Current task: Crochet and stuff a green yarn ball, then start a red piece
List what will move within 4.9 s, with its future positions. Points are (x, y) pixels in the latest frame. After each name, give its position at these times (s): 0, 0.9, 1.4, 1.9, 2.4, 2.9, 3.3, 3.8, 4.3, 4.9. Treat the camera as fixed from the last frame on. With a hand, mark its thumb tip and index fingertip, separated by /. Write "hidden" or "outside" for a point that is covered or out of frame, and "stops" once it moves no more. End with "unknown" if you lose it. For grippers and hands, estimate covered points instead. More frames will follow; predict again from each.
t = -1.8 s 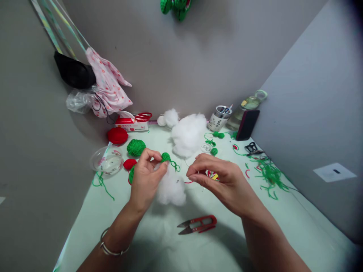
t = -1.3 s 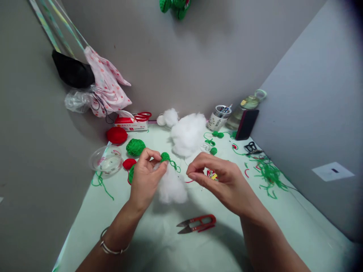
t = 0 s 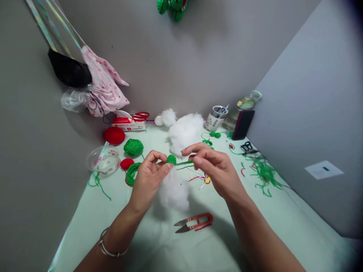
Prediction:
small green crocheted ball: (171, 160) (178, 160) (173, 163) (175, 161) (178, 158) (173, 165) (180, 162) (175, 164) (178, 165) (179, 162)
small wad of white stuffing: (174, 192) (185, 186) (176, 188) (180, 179) (187, 180) (173, 191) (186, 183) (177, 183) (180, 185) (180, 177)
left hand: (172, 161)/(164, 162) (180, 167)/(174, 163) (176, 166)/(166, 167) (178, 167)/(170, 165) (173, 165)/(170, 165) (177, 172)/(166, 170) (177, 167)/(173, 170) (181, 169)/(167, 170) (182, 171)/(173, 165) (174, 165)/(178, 161)
right hand: (192, 158)/(197, 171) (177, 160)/(183, 169) (183, 171)/(181, 172) (181, 168)/(185, 176) (185, 173)/(190, 174) (182, 179)/(183, 182) (185, 171)/(195, 179) (183, 178)/(186, 182) (185, 175)/(190, 181) (185, 173)/(188, 179)

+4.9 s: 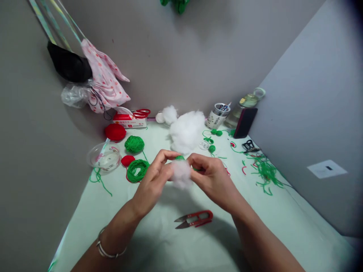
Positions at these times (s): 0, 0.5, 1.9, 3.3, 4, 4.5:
small green crocheted ball: (180, 159) (174, 162) (176, 162) (176, 158) (172, 161) (169, 164)
small wad of white stuffing: (181, 174) (179, 177) (180, 179) (179, 178) (174, 177) (164, 169)
left hand: (175, 162)/(179, 157) (180, 168)/(172, 162) (179, 166)/(176, 160) (177, 162)/(171, 165) (172, 160)/(170, 165) (174, 162)/(166, 161)
right hand: (186, 170)/(189, 176) (183, 171)/(183, 181) (182, 167)/(188, 178) (181, 166)/(188, 175) (180, 170)/(183, 177) (175, 174)/(176, 184)

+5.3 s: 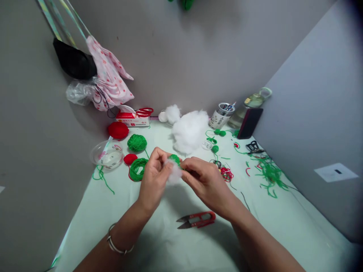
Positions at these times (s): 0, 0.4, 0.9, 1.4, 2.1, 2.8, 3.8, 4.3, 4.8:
small wad of white stuffing: (173, 172) (181, 170) (168, 163) (170, 169) (176, 177) (181, 176) (176, 172) stops
left hand: (175, 160)/(165, 164) (183, 163)/(174, 167) (176, 158)/(168, 156) (174, 164)/(170, 154) (183, 166)/(178, 161) (184, 164)/(178, 162) (178, 160)/(174, 160) (180, 163)/(174, 162) (177, 160)/(172, 161)
right hand: (180, 170)/(181, 177) (187, 167)/(193, 177) (175, 172)/(176, 184) (180, 164)/(184, 173) (182, 170)/(187, 184) (186, 171)/(188, 183) (182, 167)/(184, 177) (180, 175)/(181, 188) (194, 173)/(199, 181)

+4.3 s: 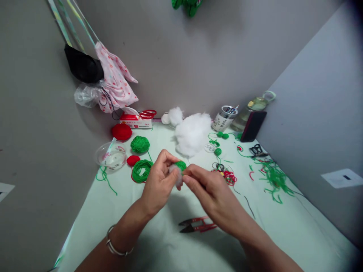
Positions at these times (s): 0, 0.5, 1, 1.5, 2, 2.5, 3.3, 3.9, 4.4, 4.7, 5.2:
small wad of white stuffing: (176, 175) (176, 173) (180, 174) (181, 176) (176, 175) (177, 174) (171, 167) (179, 172) (171, 168) (172, 168) (182, 177)
left hand: (183, 165)/(176, 164) (180, 163)/(175, 163) (183, 163)/(178, 164) (188, 167)/(179, 165) (179, 160)/(173, 162) (179, 161)/(171, 162) (179, 168)/(170, 166) (186, 167)/(187, 160) (179, 164)/(173, 157) (181, 164)/(173, 159) (186, 167)/(178, 162)
right hand: (183, 177)/(183, 191) (197, 175)/(202, 184) (184, 169)/(189, 182) (188, 175)/(188, 184) (189, 172)/(192, 183) (183, 169)/(185, 176) (179, 177)/(182, 190) (186, 168)/(189, 181) (181, 174)/(182, 184) (188, 166)/(192, 170) (185, 170)/(190, 182)

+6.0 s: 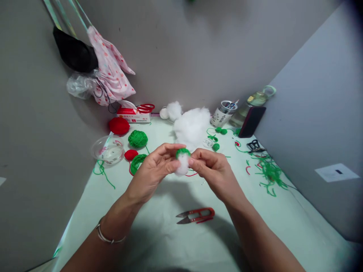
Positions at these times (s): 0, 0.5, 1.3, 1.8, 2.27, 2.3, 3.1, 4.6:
small green crocheted ball: (183, 153) (176, 157) (175, 159) (180, 155) (173, 160) stops
small wad of white stuffing: (182, 164) (173, 163) (177, 162) (179, 161) (176, 161) (176, 161) (171, 162) (172, 158)
left hand: (183, 158)/(184, 148) (180, 156)/(177, 152) (179, 158)/(174, 154) (185, 159)/(179, 154) (177, 160)/(173, 156) stops
right hand: (185, 158)/(192, 172) (177, 168)/(179, 179) (178, 170)/(180, 181) (182, 161)/(187, 171) (177, 173)/(174, 180) (176, 172)/(174, 179) (176, 172)/(177, 179) (190, 159)/(192, 160)

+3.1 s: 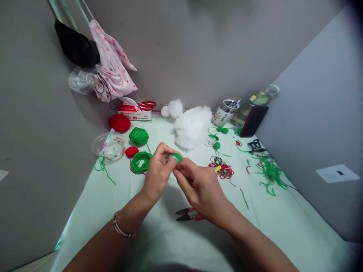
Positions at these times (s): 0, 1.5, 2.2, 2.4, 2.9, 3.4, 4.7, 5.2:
small wad of white stuffing: (172, 159) (173, 155) (184, 167) (183, 167) (181, 167) (174, 165) hidden hidden
left hand: (182, 157)/(175, 155) (179, 153)/(173, 154) (186, 156)/(182, 155) (187, 161)/(182, 156) (184, 156)/(180, 154) (177, 157)/(173, 155) (179, 159)/(174, 157) (186, 156)/(181, 154)
right hand: (177, 169)/(178, 176) (191, 157)/(194, 158) (187, 164)/(190, 175) (186, 165)/(189, 177) (185, 161)/(192, 173) (180, 167)/(180, 175) (178, 168)/(179, 176) (185, 156)/(189, 167)

